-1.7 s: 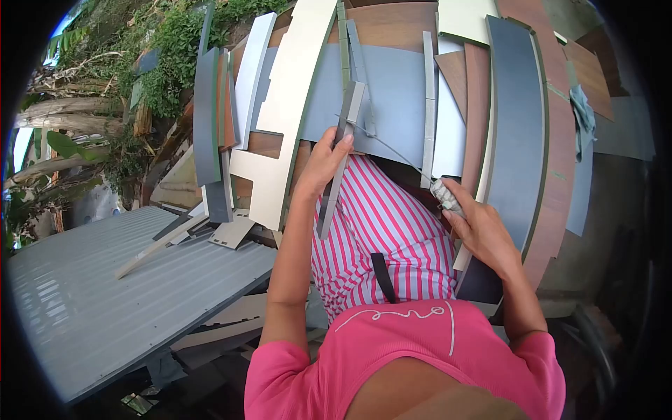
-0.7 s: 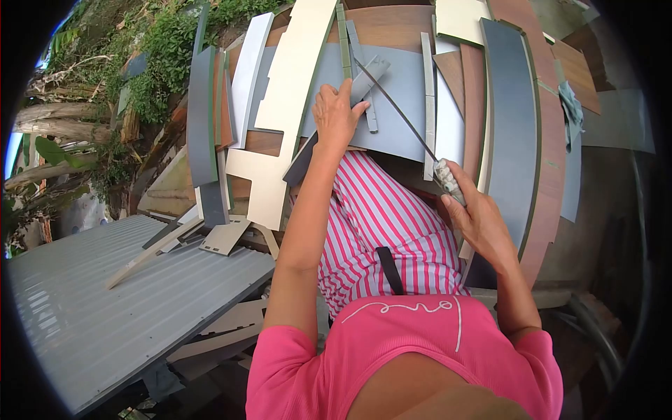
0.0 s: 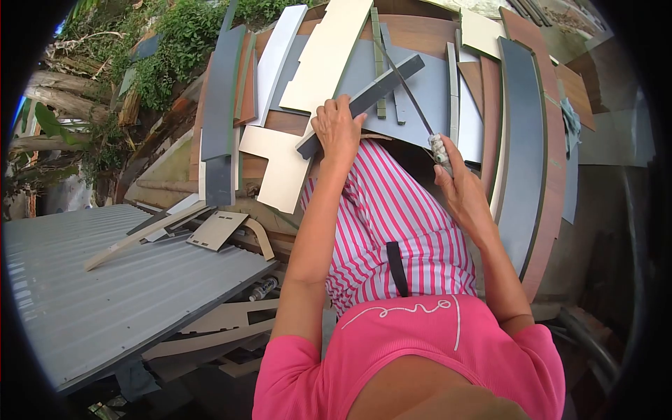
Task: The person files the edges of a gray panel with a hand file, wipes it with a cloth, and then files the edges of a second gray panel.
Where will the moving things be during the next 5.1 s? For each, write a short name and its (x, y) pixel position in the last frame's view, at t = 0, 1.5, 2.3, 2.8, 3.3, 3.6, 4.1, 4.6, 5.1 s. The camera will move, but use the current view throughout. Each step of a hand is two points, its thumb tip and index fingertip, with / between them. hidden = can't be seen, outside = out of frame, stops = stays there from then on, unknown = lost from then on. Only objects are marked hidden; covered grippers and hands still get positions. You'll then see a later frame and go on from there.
hand file with cloth-wrapped handle: (422, 118) (400, 97) (384, 80) (396, 99) (391, 97) (389, 96) (395, 109) (386, 101) (379, 94)
narrow dark gray panel: (360, 104) (366, 99) (364, 98) (360, 99) (357, 99) (353, 97) (351, 96) (348, 97) (344, 97)
left hand: (363, 117)/(346, 99) (374, 103)/(359, 101) (374, 101)/(357, 102) (372, 100)/(356, 102) (370, 100)/(352, 102) (364, 98)/(347, 100) (360, 99)/(343, 100) (357, 99)/(340, 101) (354, 100)/(337, 101)
right hand: (438, 168)/(444, 135) (419, 134)/(418, 107) (402, 112)/(399, 86) (417, 136)/(414, 107) (411, 134)/(409, 105) (412, 131)/(409, 103) (416, 147)/(414, 118) (406, 138)/(405, 113) (398, 127)/(398, 105)

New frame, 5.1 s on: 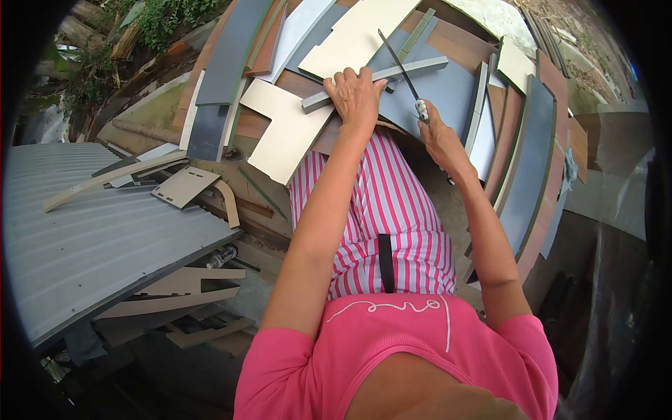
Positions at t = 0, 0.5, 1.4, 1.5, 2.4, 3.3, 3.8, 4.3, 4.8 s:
hand file with cloth-wrapped handle: (412, 86) (419, 103) (417, 101) (421, 100) (367, 73) (351, 88) (352, 95) (348, 74) (357, 98)
narrow dark gray panel: (374, 78) (369, 76) (354, 72) (366, 68) (318, 53) (331, 65) (328, 63) (317, 62) (317, 63)
left hand: (383, 83)/(366, 79) (382, 79)/(363, 74) (369, 73)/(349, 69) (366, 73)/(345, 70) (322, 58)/(315, 47) (332, 52)/(324, 51) stops
right hand: (422, 124)/(426, 103) (426, 139)/(432, 122) (427, 132)/(427, 121) (431, 129)/(429, 125) (379, 118)/(389, 91) (358, 116)/(361, 93) (358, 127)/(362, 101) (356, 105)/(358, 85) (365, 133)/(369, 106)

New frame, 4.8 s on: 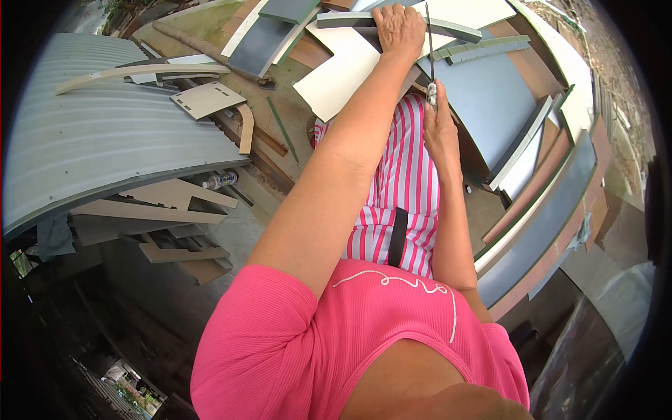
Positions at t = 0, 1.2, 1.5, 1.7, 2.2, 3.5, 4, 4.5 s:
hand file with cloth-wrapped handle: (432, 68) (428, 75) (429, 73) (428, 69) (429, 76) (425, 58) (422, 55) (424, 71)
narrow dark gray panel: (400, 21) (398, 24) (396, 23) (393, 23) (392, 23) (391, 29) (392, 28) (386, 25)
left hand: (420, 18)/(410, 11) (418, 21)/(406, 16) (415, 19)/(403, 15) (414, 21)/(401, 15) (413, 18)/(401, 11) (411, 26)/(401, 23) (407, 21)/(399, 24) (404, 21)/(393, 18)
right hand: (427, 104)/(439, 81) (420, 109)/(435, 88) (422, 105)/(438, 85) (427, 97)/(431, 83) (429, 105)/(433, 87) (428, 86)/(433, 69) (422, 83)/(426, 66) (427, 100)/(430, 82)

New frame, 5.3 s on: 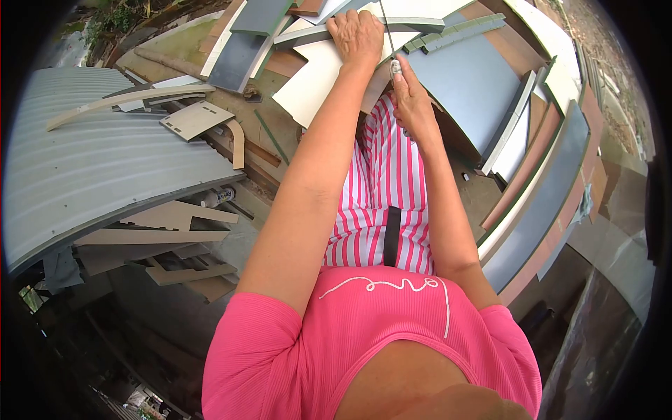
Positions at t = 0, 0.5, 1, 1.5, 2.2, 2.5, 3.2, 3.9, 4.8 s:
hand file with cloth-wrapped handle: (392, 46) (393, 68) (391, 56) (389, 46) (388, 47) (390, 58) (390, 68) (389, 67) (388, 49)
right hand: (395, 73)/(397, 58) (397, 99)/(400, 84) (397, 84)/(400, 67) (390, 73)/(393, 59) (392, 77)/(395, 59) (392, 87)/(395, 70) (391, 99)/(393, 82) (388, 97)/(391, 79) (390, 79)/(391, 62)

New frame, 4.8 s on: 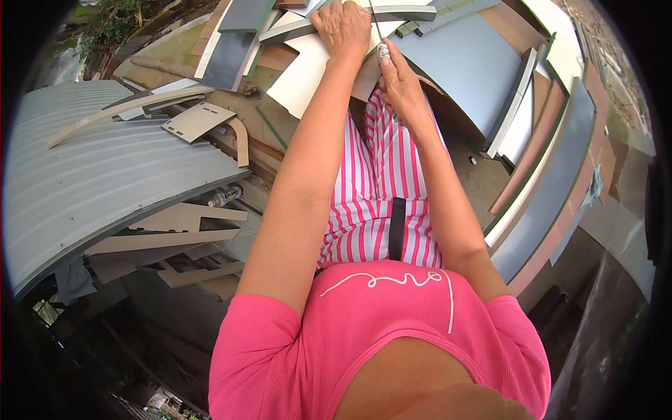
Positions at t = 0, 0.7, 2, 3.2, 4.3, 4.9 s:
hand file with cloth-wrapped handle: (379, 34) (388, 46) (387, 49) (382, 54) (377, 32) (381, 50)
right hand: (384, 64)/(383, 47) (399, 73)/(393, 54) (386, 88)/(383, 61) (380, 86)/(376, 73) (377, 60)/(373, 52) (379, 82)/(374, 73)

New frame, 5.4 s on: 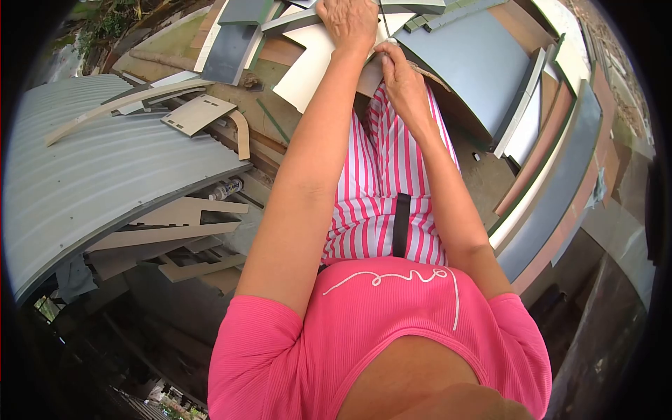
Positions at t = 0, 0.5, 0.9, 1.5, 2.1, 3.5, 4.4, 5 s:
hand file with cloth-wrapped handle: (386, 28) (386, 29) (388, 33) (389, 38) (387, 26) (424, 31) (422, 31) (421, 12)
right hand: (384, 60)/(381, 49) (384, 61)/(380, 50) (384, 66)/(380, 54) (385, 71)/(381, 59) (384, 51)/(379, 42) (422, 59)/(416, 54) (421, 58)/(415, 52) (420, 39)/(413, 34)

